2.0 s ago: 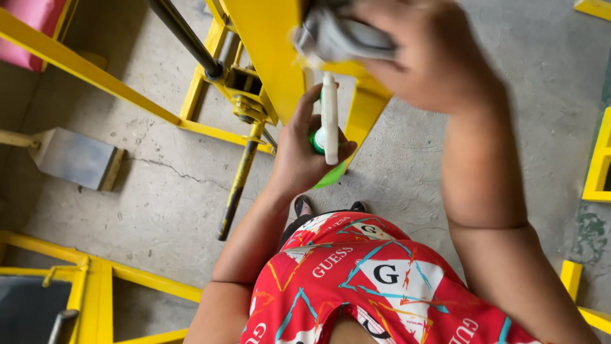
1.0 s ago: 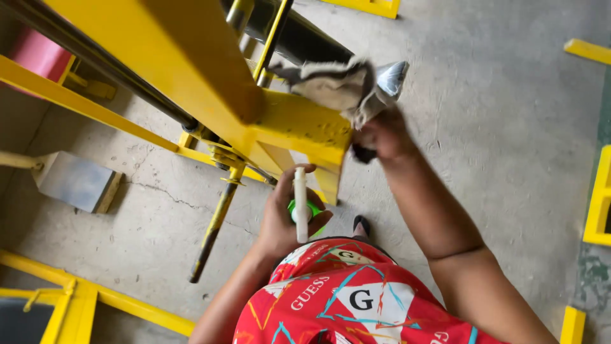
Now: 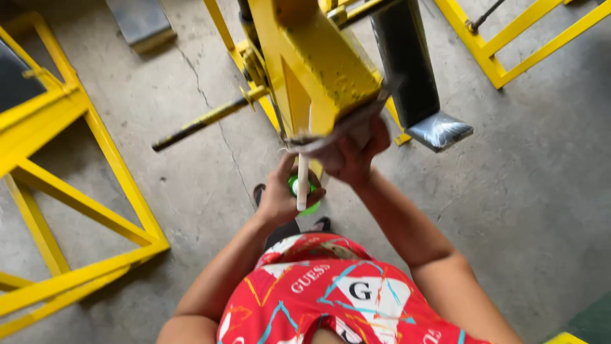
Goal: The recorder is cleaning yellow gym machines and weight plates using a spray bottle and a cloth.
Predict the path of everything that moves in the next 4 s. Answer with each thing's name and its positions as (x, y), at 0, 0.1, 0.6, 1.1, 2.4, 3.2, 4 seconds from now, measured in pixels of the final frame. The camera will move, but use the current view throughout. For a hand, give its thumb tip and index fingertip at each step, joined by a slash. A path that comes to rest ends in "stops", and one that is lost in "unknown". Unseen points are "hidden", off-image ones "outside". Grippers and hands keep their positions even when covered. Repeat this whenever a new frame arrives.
green spray bottle with white trigger head: (304, 188) (304, 192) (312, 182) (300, 183) (384, 199) (390, 142) (373, 101)
gray cleaning cloth: (339, 132) (347, 115) (377, 134) (362, 155) (371, 94) (323, 67) (312, 18)
left hand: (322, 194)/(304, 147) (324, 196)/(307, 148) (333, 190)/(314, 142) (323, 196)/(321, 137) (411, 187)/(361, 156) (403, 129)/(363, 112) (393, 88)/(346, 71)
right hand: (318, 149)/(340, 138) (318, 146)/(354, 129) (379, 129)/(375, 108) (371, 141)/(368, 126) (374, 134)/(368, 95) (329, 81)/(314, 67) (323, 40)/(312, 18)

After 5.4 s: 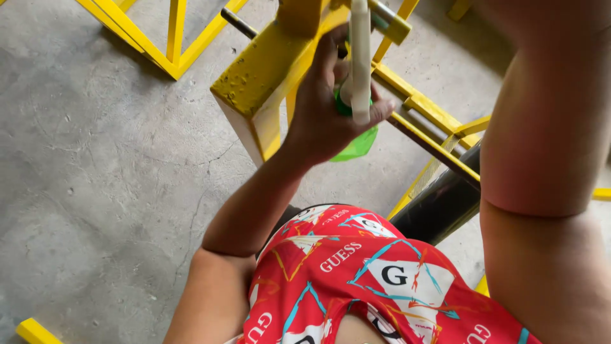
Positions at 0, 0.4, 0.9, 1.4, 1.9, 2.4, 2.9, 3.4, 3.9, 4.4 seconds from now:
green spray bottle with white trigger head: (355, 105) (329, 141) (317, 150) (321, 154) (344, 163) (360, 163) (386, 180) (324, 175) (302, 164) (295, 181)
gray cleaning cloth: hidden (456, 56) (342, 119) (354, 114) (421, 138) (375, 106) (479, 173) (355, 128) (325, 144) (302, 131)
left hand: (393, 107)/(356, 27) (355, 148)/(334, 87) (334, 155)/(318, 111) (340, 161)/(330, 116) (356, 175)/(357, 133) (373, 173)/(373, 134) (395, 191)/(398, 155) (335, 166)/(325, 138) (315, 165)/(298, 135) (310, 181)/(303, 147)
right hand: (406, 65)/(428, 27) (389, 102)/(415, 77) (350, 98)/(349, 97) (350, 117)/(359, 101) (404, 148)/(426, 126) (381, 125)/(383, 99) (473, 180)/(477, 168) (343, 151)/(337, 131) (321, 127)/(317, 116) (308, 133)/(310, 115)

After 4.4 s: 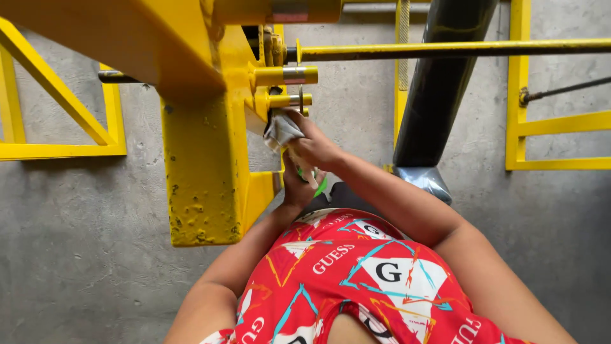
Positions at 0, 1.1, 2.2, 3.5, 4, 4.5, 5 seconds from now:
green spray bottle with white trigger head: (311, 178) (267, 245) (197, 176) (182, 195) (185, 219) (190, 233) (184, 252)
gray cleaning cloth: (284, 134) (292, 170) (222, 203) (222, 194) (334, 189) (329, 111) (137, 260)
left hand: (324, 167)/(293, 144) (282, 240)/(261, 218) (213, 186)/(216, 148) (201, 209)/(201, 159) (206, 227)/(201, 181) (217, 240)/(200, 193) (212, 264)/(190, 213)
right hand: (290, 132)/(278, 113) (285, 200)/(281, 206) (203, 201)/(214, 203) (199, 213)/(201, 197) (271, 204)/(287, 193) (310, 175)/(313, 153) (173, 302)/(124, 264)

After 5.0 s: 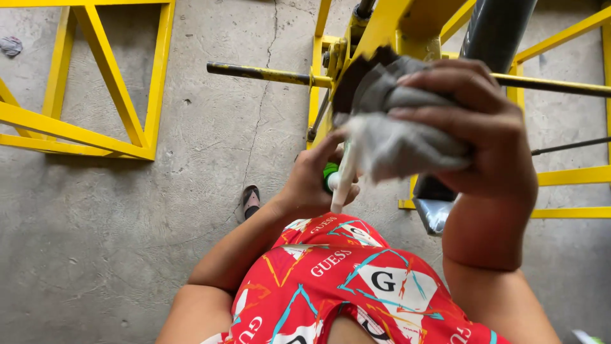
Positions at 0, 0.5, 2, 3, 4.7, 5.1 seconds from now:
green spray bottle with white trigger head: (337, 178) (326, 165) (311, 130) (302, 52) outside (295, 15)
gray cleaning cloth: (396, 119) (406, 101) (352, 158) (390, 90) hidden (369, 34)
left hand: (358, 191)/(357, 139) (337, 180)/(348, 130) (311, 148)/(343, 128) (299, 74)/(344, 53) outside (291, 32)/(347, 12)
right hand: (400, 167)/(391, 118) (367, 141)/(397, 123) (330, 149)/(337, 143) (357, 84)/(382, 72) unknown

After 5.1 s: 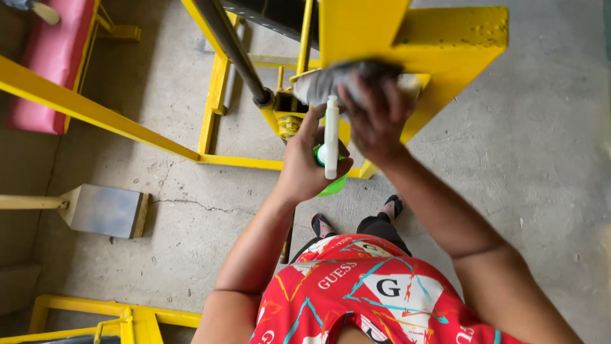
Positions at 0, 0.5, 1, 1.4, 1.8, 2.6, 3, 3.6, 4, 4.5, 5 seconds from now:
green spray bottle with white trigger head: (329, 156) (399, 160) (436, 162) (457, 168) (469, 142) (426, 45) (395, 44) (357, 40) (365, 25) (365, 35) (376, 59)
gray cleaning cloth: (348, 84) (422, 87) (464, 38) (469, 86) (491, 72) (396, 11) outside (313, 5) (308, 61) outside (323, 64)
left hand: (351, 160)/(334, 103) (422, 173)/(414, 124) (461, 167)/(446, 121) (475, 171)/(451, 130) (485, 139)/(456, 108) (433, 29)/(396, 34) (397, 31)/(364, 39) (356, 30)/(329, 40) (363, 12)/(337, 24) (359, 25)/(340, 38) (368, 49)/(350, 70)
right hand: (350, 104)/(345, 86) (410, 108)/(413, 93) (463, 82)/(504, 23) (470, 103)/(467, 69) (501, 69)/(483, 47) (409, 14)/(385, 8) (327, 7)/outside outside/(308, 13) (316, 57)/(305, 68) outside (333, 62)/(316, 63)

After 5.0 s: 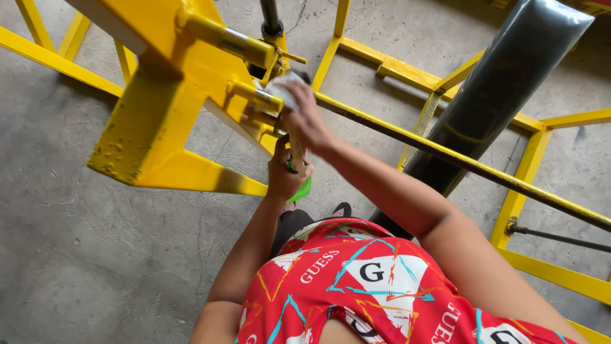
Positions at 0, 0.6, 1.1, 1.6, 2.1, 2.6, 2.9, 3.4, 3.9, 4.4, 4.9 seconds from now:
green spray bottle with white trigger head: (297, 169) (300, 168) (350, 171) (381, 178) (426, 188) (419, 186) (401, 185) (413, 186) (446, 208) (490, 239) (519, 247)
gray cleaning cloth: (284, 92) (302, 92) (427, 144) (402, 128) (496, 162) (517, 171) (437, 154) (469, 155) (532, 188) (595, 221) (546, 193)
left hand: (311, 166)/(292, 137) (310, 172)/(305, 137) (356, 181)/(363, 144) (390, 188)/(397, 153) (433, 196)/(440, 161) (431, 191)/(433, 157) (417, 187)/(419, 148) (423, 196)/(438, 165) (457, 217)/(476, 188) (502, 240)/(508, 210) (540, 251)/(537, 216)
right hand: (288, 107)/(285, 83) (307, 101)/(308, 81) (422, 153)/(434, 135) (408, 139)/(411, 125) (480, 176)/(499, 162) (495, 182)/(519, 169) (435, 165)/(448, 142) (469, 164)/(481, 155) unknown

